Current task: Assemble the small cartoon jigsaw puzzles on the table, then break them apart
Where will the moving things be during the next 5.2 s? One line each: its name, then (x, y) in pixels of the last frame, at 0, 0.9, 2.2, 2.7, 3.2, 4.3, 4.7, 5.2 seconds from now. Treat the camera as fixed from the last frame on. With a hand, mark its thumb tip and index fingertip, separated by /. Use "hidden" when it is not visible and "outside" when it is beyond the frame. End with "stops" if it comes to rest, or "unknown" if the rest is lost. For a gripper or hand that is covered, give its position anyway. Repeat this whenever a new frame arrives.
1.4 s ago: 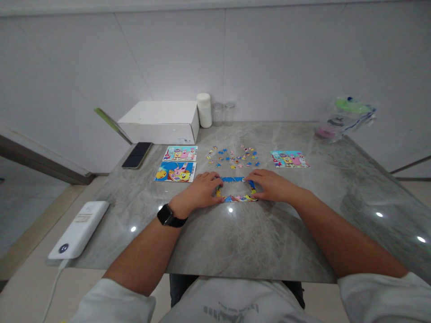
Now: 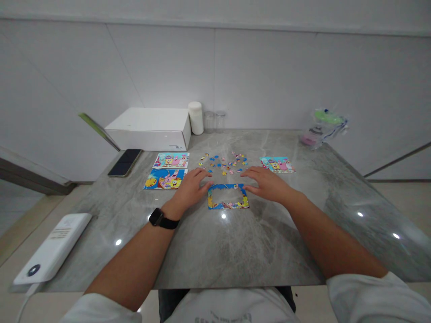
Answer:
pink and blue puzzle piece: hidden hidden hidden hidden (227, 167) (229, 184) stops
left hand: (211, 183)/(212, 178) (205, 176)/(207, 171) (207, 178)/(210, 177) (207, 178)/(210, 177) (207, 178)/(210, 177) (226, 187)/(225, 186) (228, 190)/(226, 192) (225, 184)/(224, 188)
right hand: (244, 187)/(239, 179) (254, 157)/(255, 159) (229, 169)/(227, 167) (229, 170)/(227, 168) (229, 170)/(228, 168) (231, 186)/(231, 181) (228, 192)/(227, 184) (230, 188)/(230, 183)

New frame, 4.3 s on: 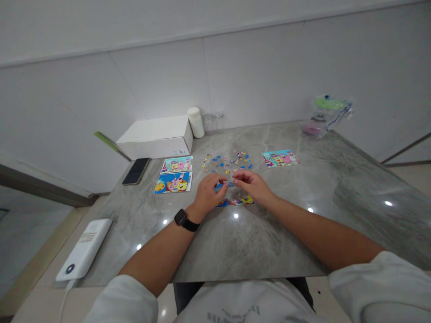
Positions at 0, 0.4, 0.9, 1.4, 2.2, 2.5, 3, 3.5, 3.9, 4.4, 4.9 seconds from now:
pink and blue puzzle piece: (231, 181) (231, 185) (231, 182) (234, 182) hidden hidden hidden hidden hidden (240, 187) (240, 187)
left hand: (228, 184)/(227, 184) (230, 187)/(229, 189) (228, 181)/(227, 185) (229, 188)/(231, 182) (240, 188)/(239, 185) (243, 194)/(243, 191) (245, 195)/(245, 191) (246, 197)/(249, 195) (246, 195)/(249, 192) (205, 156)/(207, 154) (203, 163)/(203, 158)
right hand: (233, 183)/(233, 178) (231, 189)/(230, 181) (232, 184)/(232, 180) (235, 182)/(236, 178) (251, 179)/(246, 175) (259, 184)/(249, 187) (257, 188)/(249, 193) (258, 189)/(249, 193) (258, 189)/(249, 193) (260, 188)/(250, 191) (263, 173)/(253, 174)

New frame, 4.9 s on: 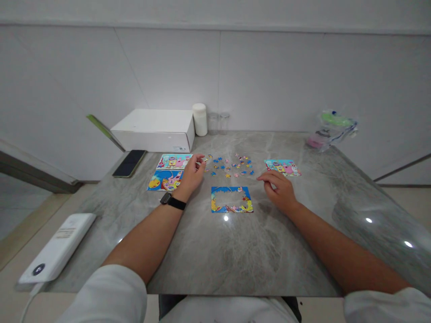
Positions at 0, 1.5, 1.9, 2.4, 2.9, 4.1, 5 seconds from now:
yellow and blue puzzle piece: (228, 176) (226, 174) (221, 174) (222, 168) (219, 190) (218, 201) (216, 201)
left hand: (204, 164)/(204, 158) (212, 169)/(214, 168) (219, 173)/(218, 176) (218, 170)/(215, 175) (216, 190)/(213, 194) (208, 198)/(212, 186) (214, 209)/(213, 200)
right hand: (267, 182)/(257, 181) (227, 175)/(225, 175) (223, 173)/(222, 174) (229, 166)/(224, 164) (231, 188)/(226, 187) (220, 200)/(217, 202) (220, 202)/(218, 202)

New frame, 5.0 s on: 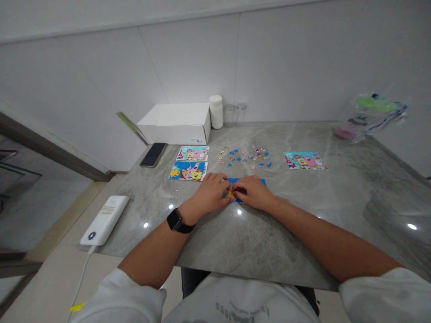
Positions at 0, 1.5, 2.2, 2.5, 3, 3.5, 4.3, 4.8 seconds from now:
left hand: (230, 198)/(230, 190) (221, 185)/(228, 186) (221, 179)/(227, 179) stops
right hand: (236, 193)/(234, 193) (249, 181)/(241, 176) (267, 166)/(263, 157) (267, 166)/(263, 158) (267, 166)/(261, 159) (262, 155)/(258, 150) (233, 158)/(229, 158) (223, 158)/(221, 157)

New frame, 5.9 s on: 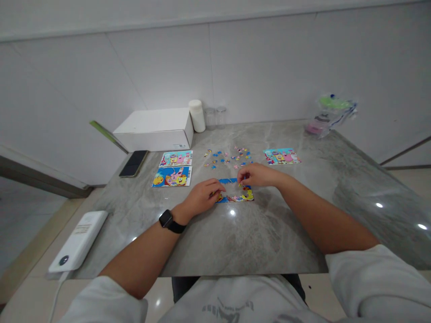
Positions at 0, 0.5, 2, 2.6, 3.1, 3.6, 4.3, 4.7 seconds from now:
yellow puzzle piece: (240, 185) (243, 192) stops
left hand: (218, 192)/(226, 193) (227, 203)/(236, 202) (239, 227)/(247, 213) (239, 227)/(246, 214) (237, 223)/(244, 215) (234, 212)/(239, 211) (216, 183)/(221, 180) (212, 179)/(218, 177)
right hand: (243, 183)/(239, 184) (246, 191)/(243, 192) (245, 191)/(241, 192) (245, 184)/(243, 185) (247, 178)/(245, 179) (250, 171)/(247, 173) (247, 158)/(246, 158) (215, 152)/(215, 151)

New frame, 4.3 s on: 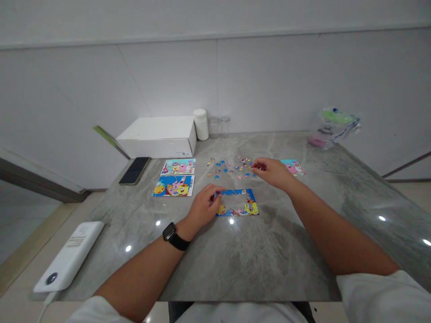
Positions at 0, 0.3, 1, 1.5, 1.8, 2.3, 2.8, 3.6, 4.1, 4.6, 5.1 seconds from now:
yellow and white patterned puzzle piece: (210, 161) (210, 161) (219, 166) (228, 171) (251, 188) (255, 194) (251, 199) (249, 204) stops
left hand: (219, 195)/(225, 192) (216, 191)/(221, 189) (216, 189)/(221, 188) (219, 195)/(225, 193) (221, 196)/(227, 194) (246, 211)/(248, 211) (248, 221)/(253, 218) (249, 224)/(254, 218) stops
right hand: (252, 170)/(250, 170) (219, 162)/(218, 160) unknown

